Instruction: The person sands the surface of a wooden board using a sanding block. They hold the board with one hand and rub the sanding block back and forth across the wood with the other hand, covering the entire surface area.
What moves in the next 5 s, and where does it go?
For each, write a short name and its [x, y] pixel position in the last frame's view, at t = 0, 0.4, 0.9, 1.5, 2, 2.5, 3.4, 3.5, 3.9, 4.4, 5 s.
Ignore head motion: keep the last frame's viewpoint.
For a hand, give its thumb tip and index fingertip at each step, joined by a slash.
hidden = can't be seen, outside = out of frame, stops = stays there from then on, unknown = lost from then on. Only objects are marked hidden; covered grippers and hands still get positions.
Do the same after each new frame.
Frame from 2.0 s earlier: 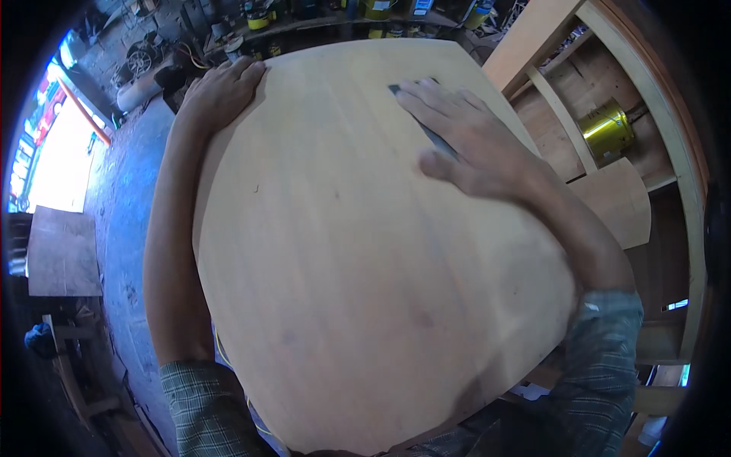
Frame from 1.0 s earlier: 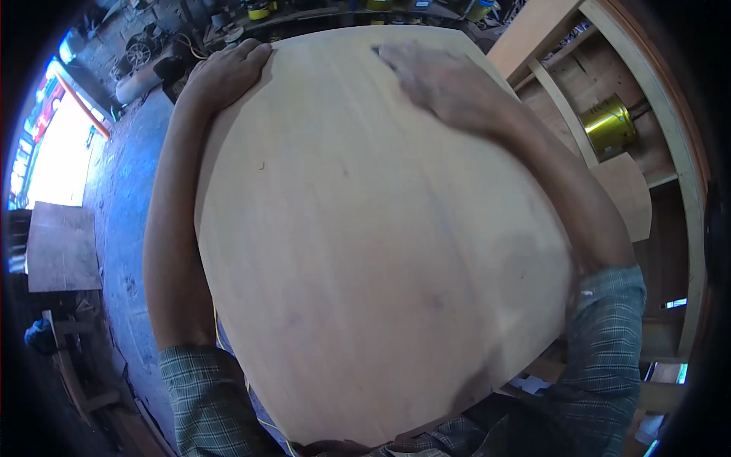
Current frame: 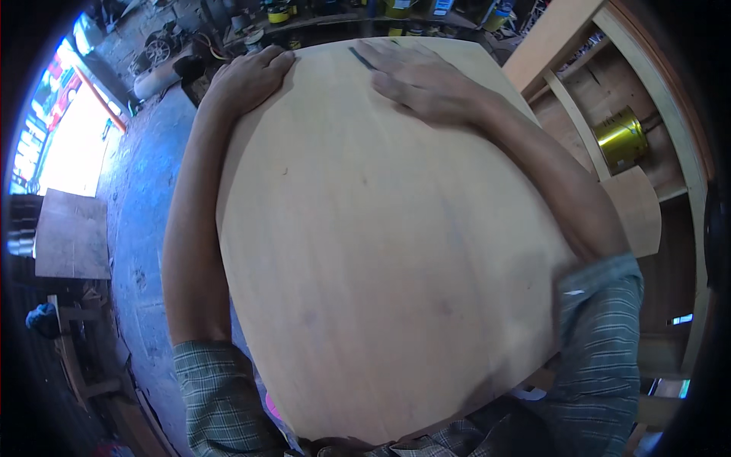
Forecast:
dark sanding block: [375, 62] [390, 87] [381, 119] [368, 34] [368, 43] [393, 63] [439, 110] [444, 94] [438, 104] [477, 72] [496, 112]
right hand: [363, 83]/[361, 40] [366, 112]/[360, 56] [358, 149]/[351, 81] [347, 54]/[356, 26] [344, 65]/[357, 34] unknown

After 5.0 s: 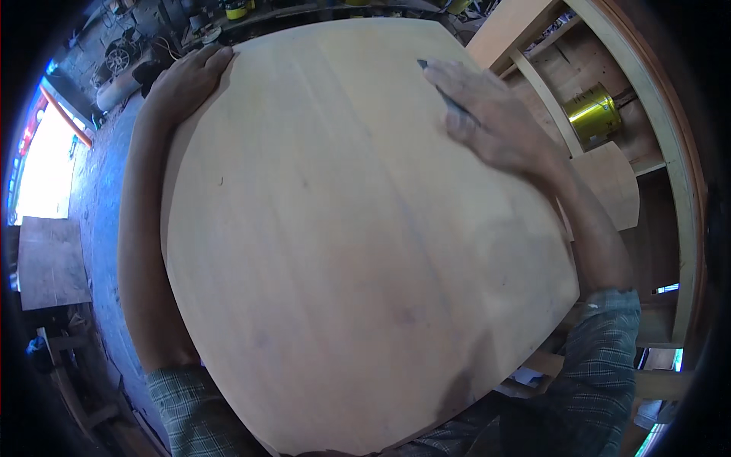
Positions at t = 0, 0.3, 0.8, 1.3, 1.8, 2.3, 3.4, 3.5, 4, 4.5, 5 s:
dark sanding block: [450, 91] [445, 83] [425, 46] [439, 99] [451, 174] [525, 307] [339, 109] [351, 145] [422, 382] [388, 367] [352, 347]
left hand: [223, 58]/[222, 50] [224, 52]/[221, 49] [228, 56]/[230, 48] [225, 62]/[228, 51] [210, 55]/[206, 46] [221, 47]/[219, 46] [233, 53]/[238, 36] [251, 56]/[257, 38] [238, 57]/[247, 43] [241, 53]/[240, 61] [242, 46]/[238, 49]
right hand: [430, 111]/[429, 64] [430, 97]/[423, 57] [421, 71]/[417, 41] [399, 50]/[400, 30] [451, 227]/[433, 155] [492, 379]/[501, 272] [347, 183]/[359, 94] [324, 74]/[345, 34] [374, 453]/[403, 355] [271, 61]/[295, 23] [333, 428]/[335, 323]

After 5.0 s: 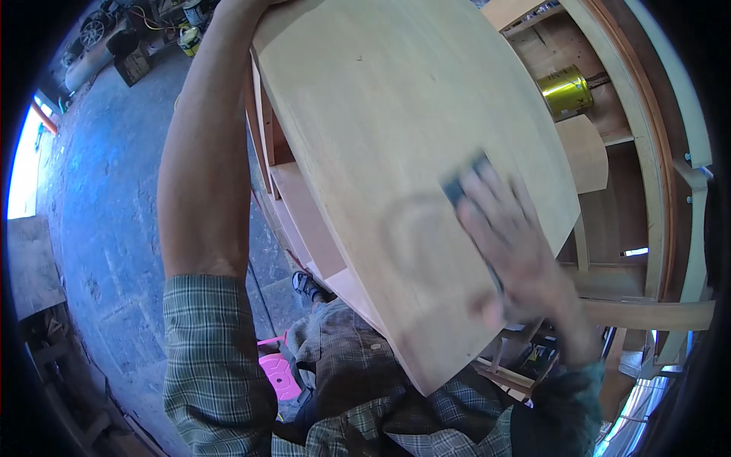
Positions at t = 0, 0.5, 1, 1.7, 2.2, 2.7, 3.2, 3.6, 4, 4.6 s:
dark sanding block: [480, 206] [434, 218] [478, 166] [439, 177] [448, 310] [463, 312] [471, 308] [475, 305] [476, 320] [477, 329]
left hand: outside [270, 113]/[235, 80] [313, 174]/[274, 116] [327, 187]/[291, 106] [334, 168]/[312, 83] [349, 204]/[364, 176] [350, 215]/[357, 194] [390, 239]/[358, 162] [410, 278]/[373, 194] [407, 278]/[369, 199]
right hand: [460, 309]/[454, 193] [455, 314]/[399, 201] [508, 262]/[453, 184] [448, 263]/[396, 180] [470, 350]/[434, 308] [461, 349]/[455, 332] [483, 330]/[465, 316] [471, 350]/[466, 322] [469, 357]/[461, 332] [468, 368]/[459, 345]

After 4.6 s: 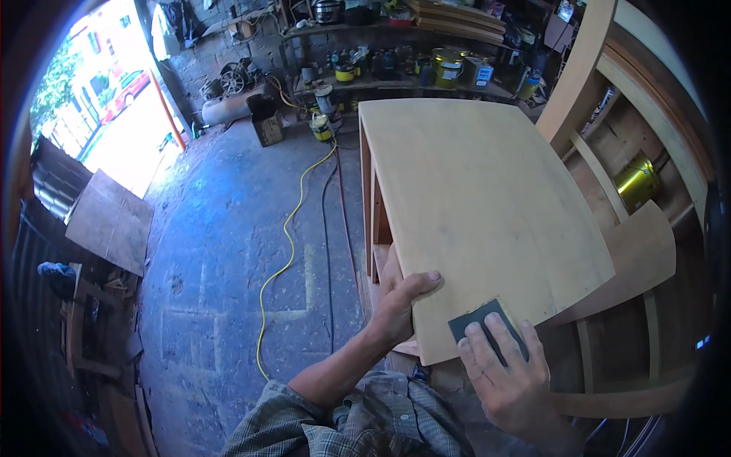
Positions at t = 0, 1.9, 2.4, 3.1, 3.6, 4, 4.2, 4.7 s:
dark sanding block: [485, 331] [473, 316] [483, 332] [554, 281] [564, 279] [609, 300] [606, 266] [602, 272]
left hand: [434, 274]/[423, 234] [427, 268]/[425, 235] [430, 270]/[429, 232] [408, 261]/[423, 245] [409, 264]/[418, 241] [406, 258]/[405, 230] [357, 195]/[336, 157] [518, 279]/[513, 235]
right hand: [476, 372]/[468, 341] [463, 358]/[461, 327] [463, 367]/[461, 336] [552, 317]/[548, 289] [564, 320]/[556, 288] [605, 337]/[609, 305] [607, 307]/[607, 273] [604, 299]/[597, 272]

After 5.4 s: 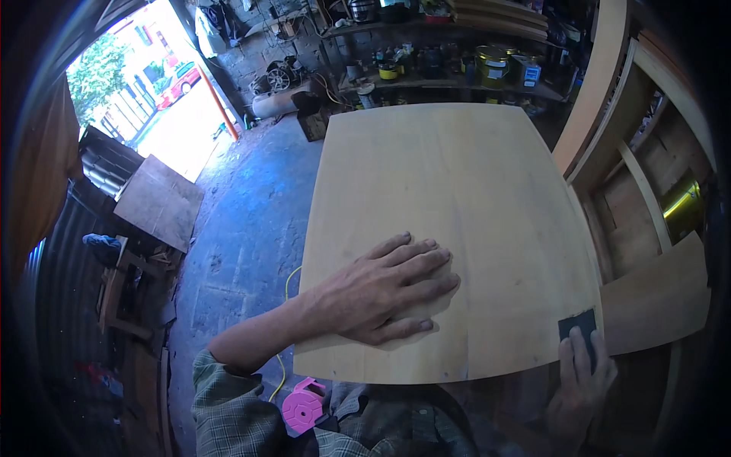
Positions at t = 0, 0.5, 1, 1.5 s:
dark sanding block: [579, 335] [585, 319] [562, 336] [564, 315]
left hand: [429, 321]/[453, 276] [438, 315]/[463, 272] [427, 320]/[454, 278] [414, 309]/[440, 264]
right hand: [571, 369]/[571, 336] [573, 355]/[571, 326] [554, 367]/[554, 343] [550, 356]/[549, 323]

